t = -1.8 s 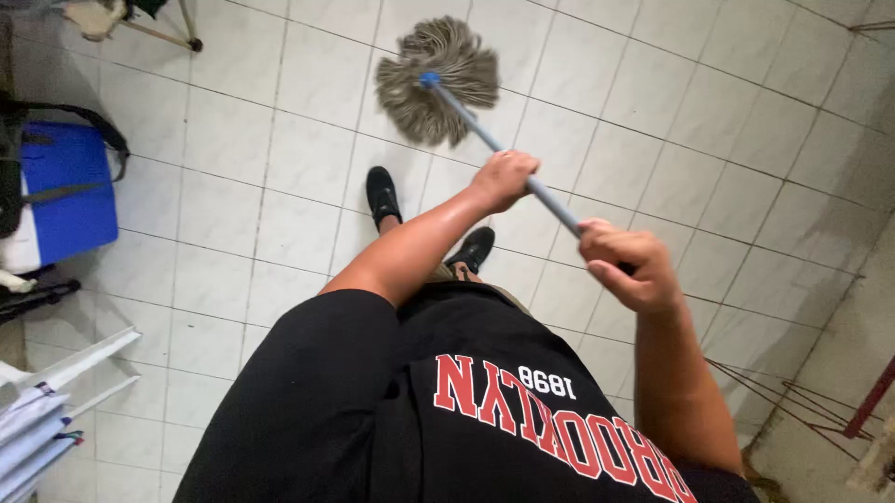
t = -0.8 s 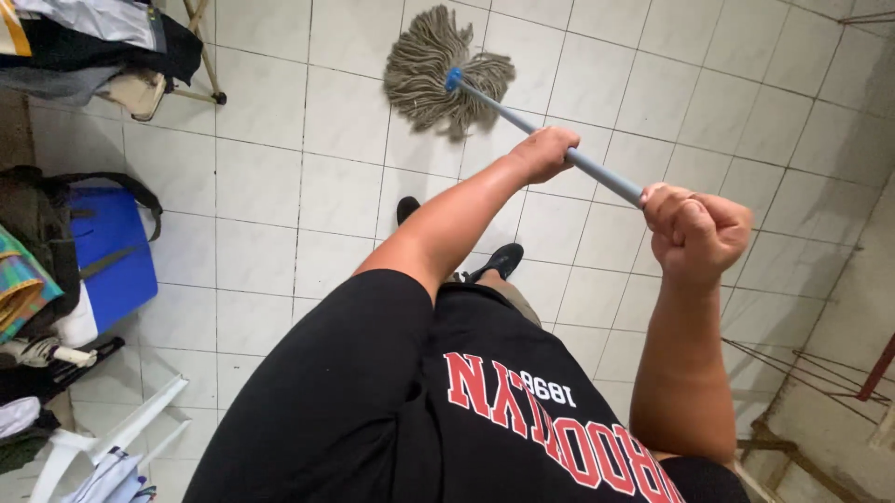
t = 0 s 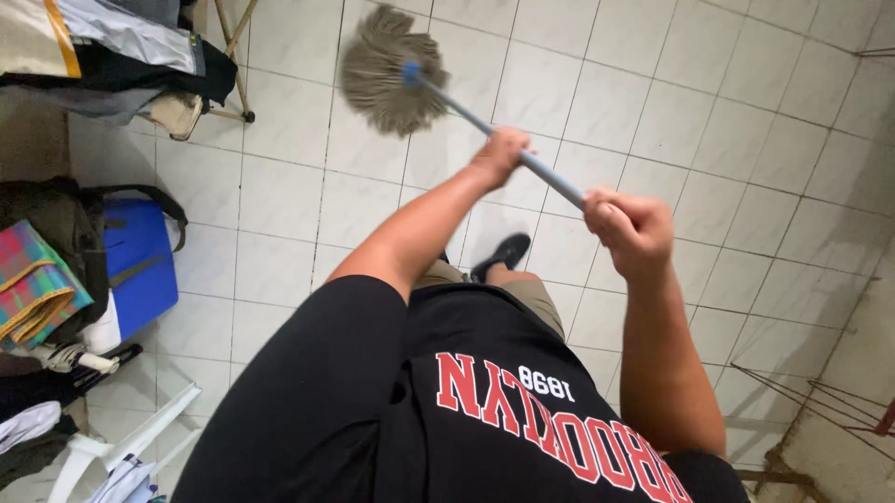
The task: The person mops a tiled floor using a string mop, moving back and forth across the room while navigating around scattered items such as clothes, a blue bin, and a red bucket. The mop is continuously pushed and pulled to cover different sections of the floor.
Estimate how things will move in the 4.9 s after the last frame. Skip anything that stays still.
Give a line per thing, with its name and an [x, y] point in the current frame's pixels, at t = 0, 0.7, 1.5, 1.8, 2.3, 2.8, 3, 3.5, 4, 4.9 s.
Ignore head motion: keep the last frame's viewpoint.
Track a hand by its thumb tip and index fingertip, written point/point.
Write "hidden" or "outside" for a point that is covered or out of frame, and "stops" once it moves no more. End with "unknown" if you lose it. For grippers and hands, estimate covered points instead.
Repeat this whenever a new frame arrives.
string mop with grey-blue handle: [470, 117] [426, 41] outside outside outside outside outside outside outside outside
left hand: [534, 156]/[524, 156] [470, 97]/[469, 92] [543, 36]/[540, 44] [445, 17]/[444, 16] [476, 46]/[472, 52] outside/[442, 3] [513, 62]/[520, 63] outside [608, 54]/[606, 59] [650, 11]/[659, 3]
right hand: [599, 209]/[605, 242] [582, 99]/[580, 136] [646, 35]/[650, 59] [520, 5]/[521, 28] outside/[575, 29] outside [584, 10]/[579, 40] outside [775, 24]/[771, 58] outside

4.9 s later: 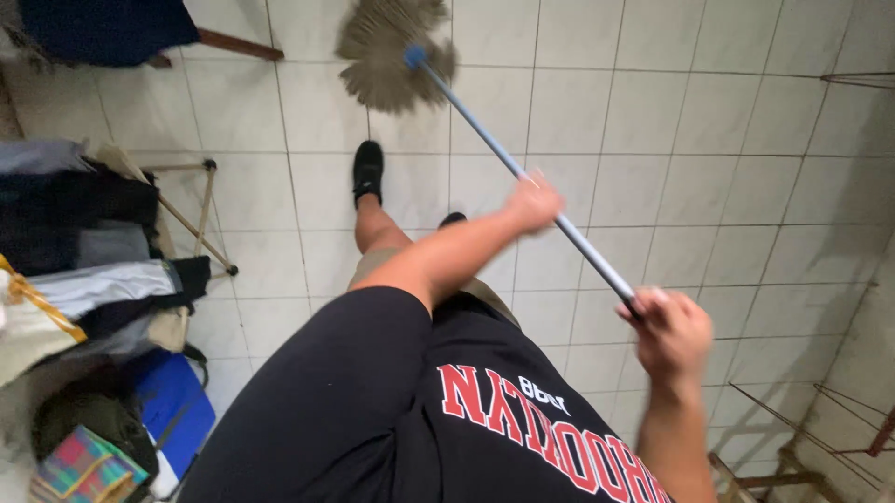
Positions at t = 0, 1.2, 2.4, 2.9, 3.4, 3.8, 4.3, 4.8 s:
string mop with grey-blue handle: [488, 138] [392, 25] [402, 9] [451, 94] [457, 146] [491, 195] [430, 203] [379, 225]
left hand: [548, 201]/[554, 195] [450, 151]/[448, 153] [436, 127]/[442, 113] [495, 174]/[487, 170] [488, 209]/[488, 209] [523, 257]/[520, 253] [482, 243]/[478, 247] [442, 278]/[438, 281]
right hand: [664, 290]/[655, 301] [501, 219]/[496, 238] [464, 179]/[484, 205] [550, 279]/[563, 294] [569, 296]/[587, 319] [595, 361]/[617, 381] [578, 323]/[597, 353] [496, 390]/[492, 394]

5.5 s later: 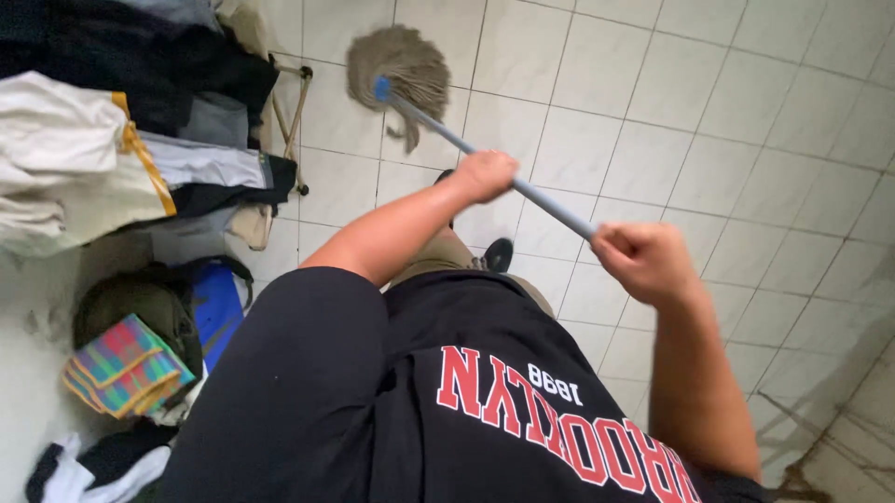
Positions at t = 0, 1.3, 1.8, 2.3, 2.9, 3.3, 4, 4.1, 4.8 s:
string mop with grey-blue handle: [447, 134] [430, 231] [566, 294] [386, 286] [442, 355] [354, 351] [539, 390] [523, 394] [512, 411]
left hand: [512, 181]/[505, 181] [494, 244]/[488, 234] [627, 320]/[620, 314] [454, 297]/[452, 294] [517, 366]/[513, 366] [423, 332]/[421, 331] [599, 401]/[597, 394] [584, 389]/[582, 383] [572, 416]/[568, 408]
right hand: [584, 241]/[618, 264] [572, 330]/[587, 349] [735, 430]/[753, 471] [513, 377]/[513, 384] [562, 487]/outside [467, 423]/[474, 432] outside outside outside

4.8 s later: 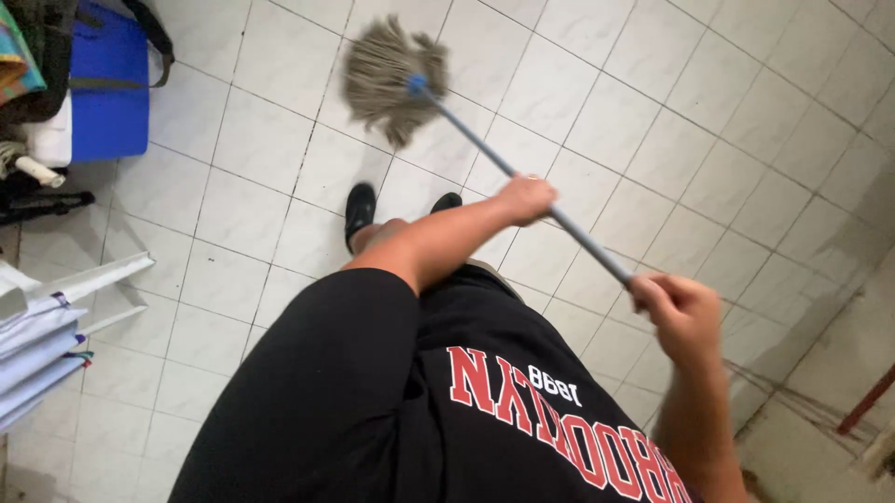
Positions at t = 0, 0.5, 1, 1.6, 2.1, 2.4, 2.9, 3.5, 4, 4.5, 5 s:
string mop with grey-blue handle: [484, 148] [356, 141] [289, 158] [283, 203] [326, 247] [458, 318] [334, 294] [436, 369] [272, 360] [307, 388] [262, 399]
left hand: [548, 211]/[543, 206] [433, 190]/[431, 186] [387, 215]/[388, 213] [377, 234]/[374, 232] [403, 274]/[401, 274] [519, 348]/[517, 336] [397, 299]/[395, 297] [499, 390]/[496, 381] [355, 358]/[352, 353] [382, 416]/[381, 409] [346, 402]/[344, 400]
right hand: [637, 278]/[635, 296] [482, 241]/[491, 256] [404, 294]/[413, 314] [383, 305]/[411, 328] [438, 378]/[446, 395] [554, 466]/[556, 492] [441, 394]/[450, 405] outside [366, 468]/[374, 483] outside outside

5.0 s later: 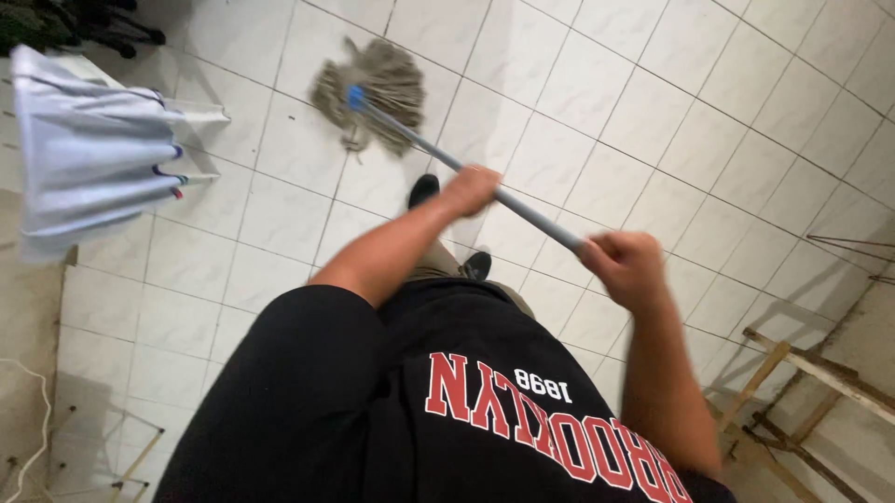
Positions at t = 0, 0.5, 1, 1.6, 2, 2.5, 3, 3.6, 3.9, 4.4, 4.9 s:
string mop with grey-blue handle: [427, 147] [476, 202] [564, 265] [472, 268] [513, 335] [440, 294] [500, 415] [467, 383] [443, 454] [391, 408] [391, 440]
left hand: [494, 196]/[490, 195] [526, 243]/[522, 240] [592, 286]/[586, 276] [504, 278]/[499, 273] [527, 355]/[528, 348] [456, 329]/[454, 321] [487, 443]/[484, 437] [444, 396]/[449, 388] [419, 466]/[428, 454] [376, 407]/[378, 395] [375, 439]/[375, 426]
right hand: [574, 243]/[597, 265] [616, 326]/[628, 352] [699, 386]/[685, 383] [615, 379]/[610, 379] [589, 501]/outside [509, 469]/[503, 476] outside outside outside outside outside

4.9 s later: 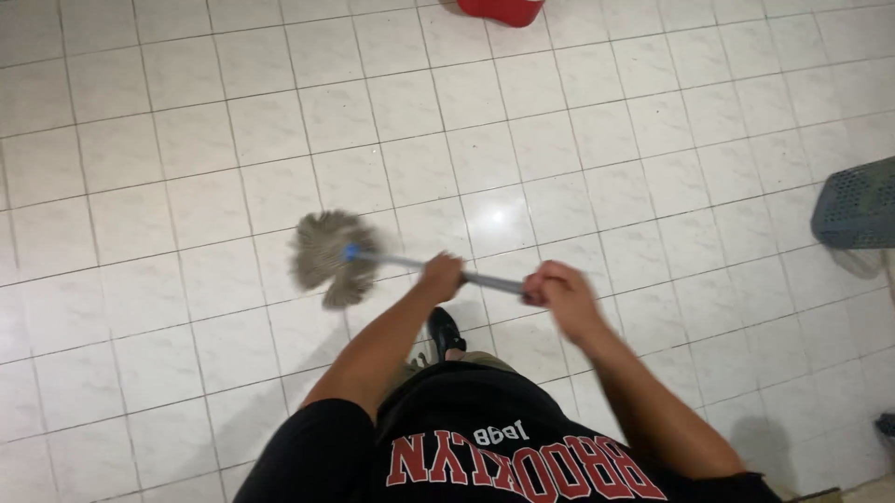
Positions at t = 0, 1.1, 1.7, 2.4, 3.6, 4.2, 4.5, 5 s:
string mop with grey-blue handle: [410, 264] [394, 157] [371, 160] [359, 290] [354, 245] [340, 283] [350, 193] [349, 297]
left hand: [466, 277]/[456, 275] [466, 220]/[458, 198] [452, 216]/[461, 211] [385, 444]/[373, 420] [356, 377]/[385, 401] [355, 432]/[346, 402] [385, 319]/[372, 295] [385, 456]/[372, 423]
right hand: [538, 282]/[525, 286] [514, 223]/[500, 224] [448, 213]/[434, 218] [383, 346]/[367, 345] [383, 298]/[359, 288] [368, 316]/[357, 317] [379, 247]/[358, 233] [387, 357]/[374, 347]

